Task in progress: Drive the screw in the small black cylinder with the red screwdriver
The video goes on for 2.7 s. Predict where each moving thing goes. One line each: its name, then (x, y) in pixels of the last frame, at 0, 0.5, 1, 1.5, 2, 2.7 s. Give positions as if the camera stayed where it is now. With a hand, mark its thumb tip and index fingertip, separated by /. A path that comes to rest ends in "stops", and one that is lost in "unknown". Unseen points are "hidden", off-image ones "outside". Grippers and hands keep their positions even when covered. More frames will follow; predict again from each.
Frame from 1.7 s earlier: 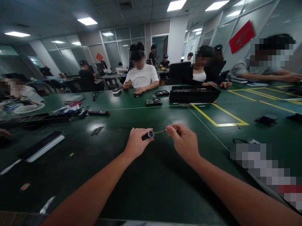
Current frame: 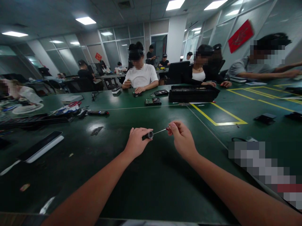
small black cylinder with silver rim: (148, 136) (149, 136) (150, 137) (149, 137) (147, 135) (156, 132)
red screwdriver: (166, 129) (164, 130) (165, 133) (165, 133) (169, 129) (173, 119)
small round silver insert: hidden hidden hidden hidden (158, 142) (166, 136)
left hand: (151, 138)/(153, 130) (153, 139)/(153, 130) (153, 141)/(154, 132) (153, 141)/(154, 132) (149, 137)/(151, 130) (164, 134)/(161, 133)
right hand: (171, 123)/(168, 126) (167, 126)/(165, 129) (166, 127)/(165, 132) (167, 128)/(163, 127) (174, 121)/(171, 126) (178, 120)/(175, 117)

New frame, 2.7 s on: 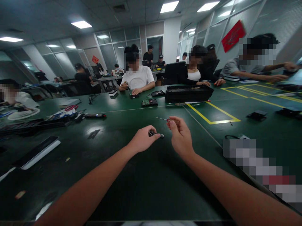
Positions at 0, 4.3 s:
red screwdriver: (167, 120) (161, 132)
right hand: (171, 121)/(169, 118) (163, 125)/(162, 130)

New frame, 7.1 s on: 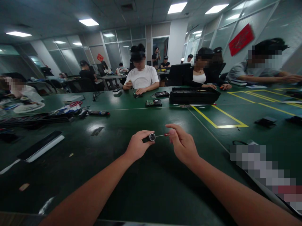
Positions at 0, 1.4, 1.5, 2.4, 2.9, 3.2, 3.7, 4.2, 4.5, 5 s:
right hand: (170, 130)/(164, 127) (173, 124)/(171, 128) (172, 125)/(170, 128) (169, 131)/(167, 133) (171, 133)/(166, 134) (170, 130)/(167, 131) (176, 122)/(174, 127) (172, 127)/(169, 128) (170, 128)/(168, 129) (169, 130)/(167, 130)

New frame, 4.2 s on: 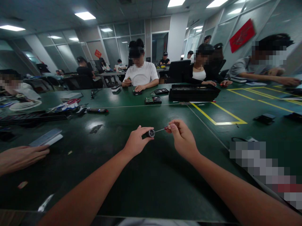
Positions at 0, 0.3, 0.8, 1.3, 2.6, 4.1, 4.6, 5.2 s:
red screwdriver: (166, 129) (165, 129) (164, 130) (165, 132) (166, 129) (164, 130) (169, 127) (178, 117)
left hand: (153, 138)/(155, 128) (153, 138)/(154, 128) (153, 138)/(154, 128) (153, 138)/(154, 128) (154, 139)/(155, 129) (154, 140)/(156, 131) (153, 138)/(155, 128) (157, 133)/(155, 132)
right hand: (171, 124)/(169, 125) (169, 125)/(168, 126) (168, 127)/(166, 127) (172, 127)/(167, 124) (167, 126)/(168, 128) (169, 127)/(167, 127) (176, 119)/(173, 123) (181, 120)/(178, 113)

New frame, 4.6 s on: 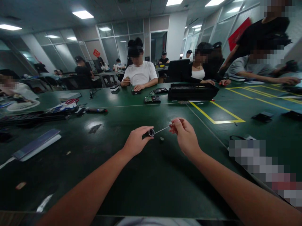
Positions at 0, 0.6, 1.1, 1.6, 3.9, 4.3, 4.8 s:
small black cylinder with silver rim: (150, 133) (149, 133) (158, 132) (166, 131) hidden hidden hidden
red screwdriver: (168, 127) (177, 116) (181, 118) (178, 119) (171, 120) (171, 124) (171, 123)
small round silver insert: (162, 139) (162, 139) (174, 128) hidden hidden hidden hidden
left hand: (152, 137)/(154, 128) (157, 133)/(154, 132) (176, 132)/(175, 130) (171, 135)/(168, 134) unknown
right hand: (175, 119)/(172, 123) (179, 119)/(177, 113) (180, 121)/(177, 114) (178, 122)/(174, 116) (173, 123)/(170, 119) stops

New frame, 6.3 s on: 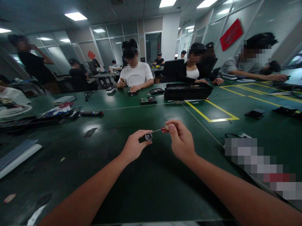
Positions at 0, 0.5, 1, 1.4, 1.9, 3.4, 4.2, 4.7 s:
right hand: (169, 124)/(165, 124) (165, 127)/(163, 128) (164, 130)/(160, 122) (167, 130)/(161, 120) (168, 129)/(163, 117) (164, 129)/(163, 130) (163, 134)/(161, 133) (162, 132)/(160, 133)

